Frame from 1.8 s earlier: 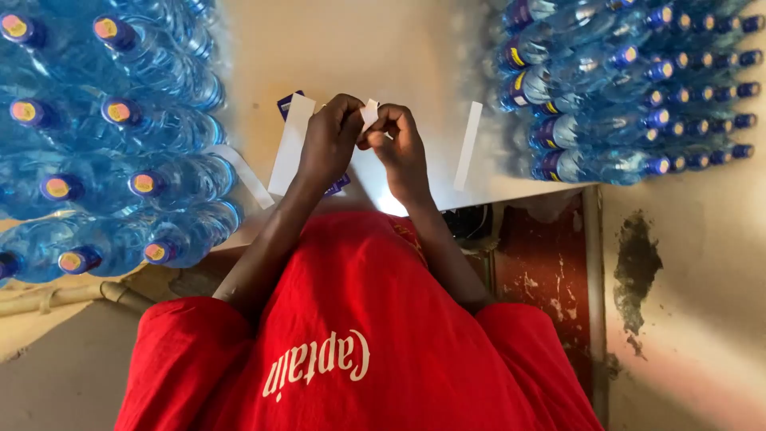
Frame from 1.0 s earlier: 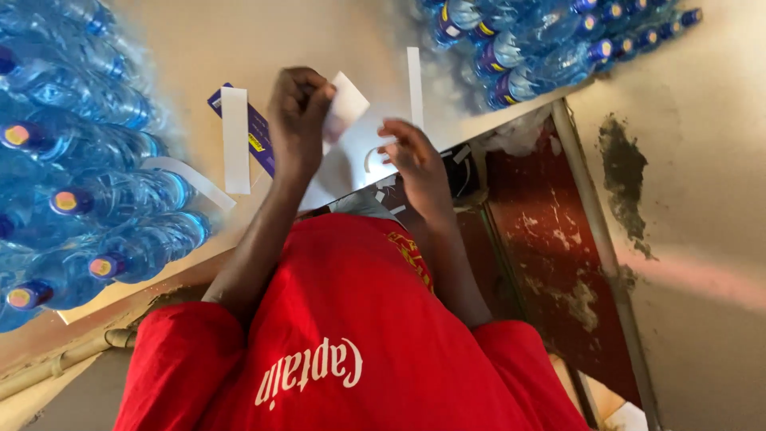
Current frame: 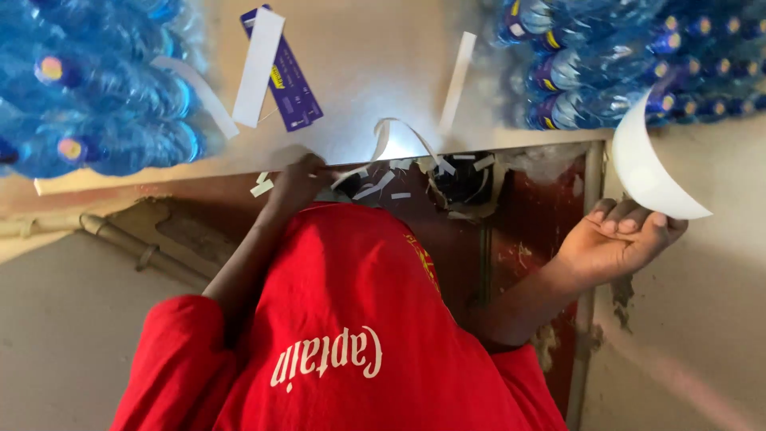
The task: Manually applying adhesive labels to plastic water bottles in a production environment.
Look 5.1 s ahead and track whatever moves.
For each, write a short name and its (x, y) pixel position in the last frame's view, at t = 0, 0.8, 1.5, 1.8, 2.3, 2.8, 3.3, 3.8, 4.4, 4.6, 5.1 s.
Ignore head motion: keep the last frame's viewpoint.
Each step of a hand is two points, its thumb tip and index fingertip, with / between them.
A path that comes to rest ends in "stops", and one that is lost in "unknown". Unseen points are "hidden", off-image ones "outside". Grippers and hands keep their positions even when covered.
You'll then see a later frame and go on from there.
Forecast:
clear blue water bottle: (132, 146) (268, 125) (376, 61) (386, 60) (378, 68) (361, 86) (349, 77) (354, 68) (426, 51) (445, 56) (469, 71)
purple adhesive label: (646, 162) (441, 107) (353, 114) (355, 127) (352, 128) (342, 128) (333, 120) (339, 105) (389, 99) (398, 111) (414, 122)
curled white backing strip: (389, 126) (408, 111) stops
left hand: (335, 172)/(328, 171) (295, 135)/(259, 128) (370, 110)/(356, 96) (355, 108)/(342, 119) (348, 107)/(340, 115) (332, 107)/(327, 108) (314, 114)/(320, 122) (326, 90)/(317, 92) (362, 62)/(379, 80) (390, 60)/(387, 88) (412, 69)/(408, 109)
right hand: (654, 213)/(662, 216) (489, 136)/(515, 121) (387, 138)/(396, 123) (384, 151)/(391, 142) (385, 151)/(393, 141) (366, 131)/(365, 124) (357, 114)/(342, 103) (369, 44)/(339, 55) (465, 38)/(409, 6) (487, 48)/(429, 13) (490, 81)/(444, 41)

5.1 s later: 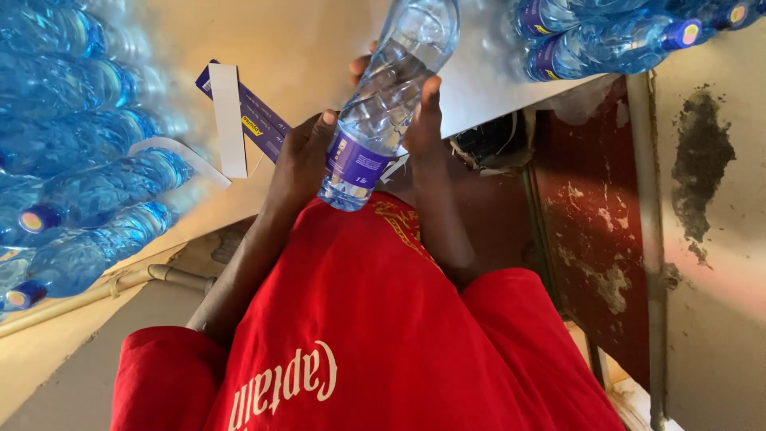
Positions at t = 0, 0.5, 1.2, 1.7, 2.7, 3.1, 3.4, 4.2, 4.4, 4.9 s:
clear blue water bottle: (393, 98) (534, 36) outside outside outside hidden hidden hidden hidden hidden
purple adhesive label: (357, 162) (482, 46) (486, 19) (486, 19) (486, 19) hidden hidden hidden hidden hidden
purple adhesive label: (229, 120) (229, 120) (228, 107) (251, 126) (257, 124) (368, 165) (386, 209) (322, 145) (410, 173) (432, 197)
straight white backing strip: (419, 65) (419, 65) (410, 64) (411, 90) hidden hidden hidden hidden hidden hidden
curled white backing strip: (338, 81) (338, 81) (338, 81) (338, 81) (340, 196) hidden hidden hidden hidden hidden
left hand: (333, 113)/(351, 144) (345, 129)/(349, 125) (248, 123)/(217, 108) (244, 117)/(235, 122) (251, 125)/(247, 137) (357, 167)/(352, 165) (392, 179)/(390, 175) (289, 136)/(292, 128) (386, 161)/(389, 157) (411, 172)/(405, 165)
right hand: (433, 83)/(373, 50) (518, 36)/(581, 55) (425, 111)/(431, 102) (423, 149)/(424, 150) (352, 208)/(357, 194) (396, 135)/(391, 123) (422, 168)/(413, 162) (425, 221)/(428, 222) (443, 204)/(427, 173) (452, 203)/(444, 194)

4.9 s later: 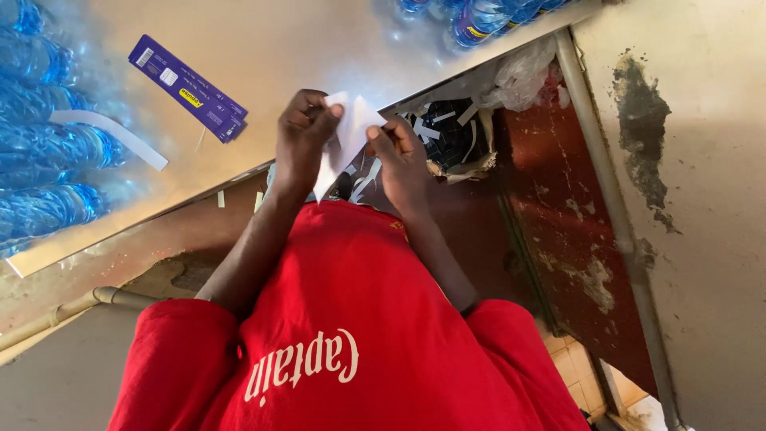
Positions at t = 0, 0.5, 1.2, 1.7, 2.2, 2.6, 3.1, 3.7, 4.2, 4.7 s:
clear blue water bottle: hidden hidden (62, 153) (297, 109) (279, 100) (273, 98) (283, 115) (265, 126) (264, 124) (263, 86)
purple adhesive label: (354, 132) (593, 51) (300, 98) (280, 88) (282, 144) (277, 145) (285, 151) (273, 161) (262, 161) (258, 137)
left hand: (332, 110)/(329, 108) (323, 183)/(299, 178) (81, 135)/(55, 150) (318, 108)/(294, 99) (262, 134)/(258, 141) (259, 131)/(256, 138) (259, 141)/(261, 146) (259, 158)/(271, 163) (238, 153)/(241, 160) (267, 128)/(238, 124)
right hand: (373, 134)/(368, 131) (622, 120)/(603, 129) (373, 140)/(376, 122) (326, 110)/(341, 85) (317, 147)/(323, 128) (317, 138)/(326, 128) (319, 143)/(327, 134) (276, 133)/(281, 143) (251, 113)/(286, 97) (308, 34)/(252, 47)

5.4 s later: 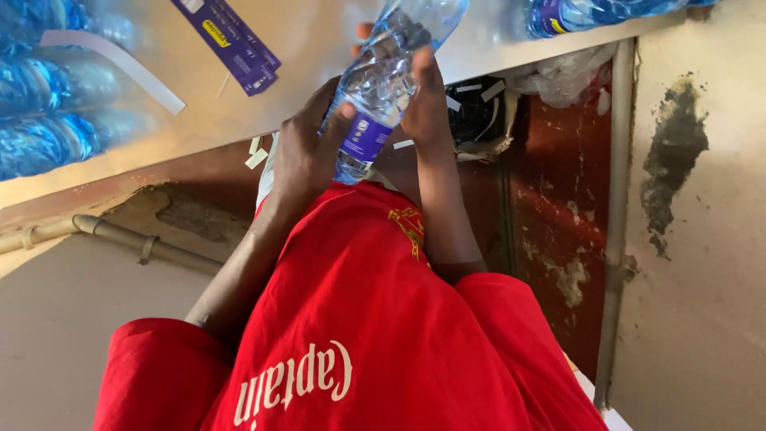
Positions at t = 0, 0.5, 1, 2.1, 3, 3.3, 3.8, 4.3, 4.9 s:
clear blue water bottle: (389, 78) (521, 33) outside outside outside outside hidden hidden hidden
purple adhesive label: (363, 134) (468, 37) (509, 9) (509, 9) (509, 9) (509, 9) hidden hidden hidden
purple adhesive label: hidden hidden hidden (246, 71) (347, 100) (360, 115) (511, 109) (389, 120) (249, 40)
stack of purple labels: (224, 32) (224, 32) (224, 32) (215, 28) (215, 17) stops
left hand: (348, 105)/(353, 77) (376, 140)/(351, 90) (332, 146)/(320, 124) (219, 48)/(237, 19) (344, 86)/(341, 55) (339, 66)/(325, 73) (362, 146)/(350, 128) (418, 128)/(416, 126) (278, 115)/(276, 96)
right hand: (425, 57)/(377, 26) (503, 31)/(567, 55) (452, 26)/(471, 32) (281, 95)/(271, 94) (364, 95)/(361, 96) (397, 86)/(395, 96) (575, 112)/(571, 110) (413, 137)/(429, 110) (369, 142)/(381, 114)

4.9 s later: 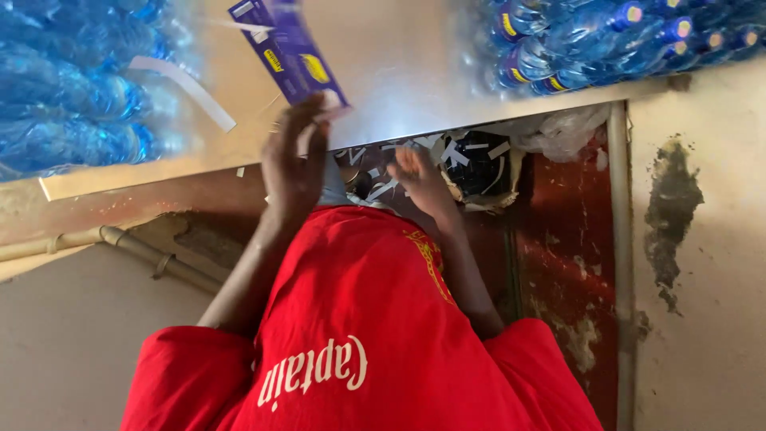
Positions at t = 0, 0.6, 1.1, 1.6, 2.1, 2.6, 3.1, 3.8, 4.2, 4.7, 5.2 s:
clear blue water bottle: hidden hidden hidden hidden hidden (182, 117) (236, 125) (234, 122) (235, 125) (247, 140) (247, 154)
purple adhesive label: (309, 62) (353, 105) (357, 168) (263, 81) (317, 93) (321, 158) (240, 145) (262, 169) (257, 169) (257, 170) (262, 184)
curved white backing strip: (188, 84) (188, 84) (188, 84) (188, 84) (188, 84) (230, 192) hidden hidden hidden hidden hidden
left hand: (321, 123)/(323, 107) (311, 142)/(321, 153) (340, 198)/(328, 210) (318, 157)/(306, 133) (153, 35)/(53, 43) (209, 129)/(160, 101) (251, 140)/(227, 136) (257, 170)/(257, 179) (256, 169)/(258, 179) (250, 175)/(257, 181) (269, 191)/(274, 194)
right hand: (388, 168)/(400, 148) (415, 95)/(386, 74) (361, 100)/(358, 79) (354, 154)/(341, 149) (365, 138)/(368, 128) (365, 140)/(366, 141) (289, 127)/(301, 124) (310, 157)/(319, 155) (307, 152)/(316, 153) (283, 157)/(289, 159) (268, 160)/(274, 165)

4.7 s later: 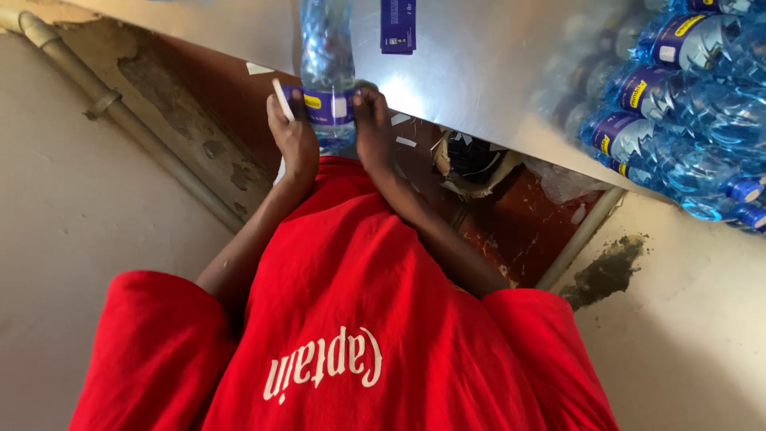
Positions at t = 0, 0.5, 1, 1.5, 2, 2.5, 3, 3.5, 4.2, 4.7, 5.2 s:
clear blue water bottle: (328, 60) (311, 67) (325, 73) (361, 107) (513, 132) (649, 101) outside outside stops
purple adhesive label: (323, 105) (314, 115) (311, 119) (342, 151) (421, 155) (569, 78) outside outside stops
purple adhesive label: hidden hidden hidden hidden hidden hidden hidden outside outside (473, 72) (475, 123)
left hand: (298, 90)/(301, 99) (299, 105)/(305, 114) (283, 101)/(281, 115) (307, 115)/(346, 89) (430, 136)/(434, 109) (411, 120)/(400, 95) (386, 102)/(375, 77) (383, 102)/(388, 75) outside (469, 47)/(460, 47) (457, 109)/(456, 115)
right hand: (349, 93)/(349, 93) (334, 90)/(325, 86) (320, 57)/(329, 38) (418, 38)/(339, 36) (451, 118)/(486, 84) (602, 84)/(655, 102) outside/(750, 28) (368, 17)/outside (448, 19)/(441, 4) (506, 98)/(503, 62) (495, 160)/(489, 104)

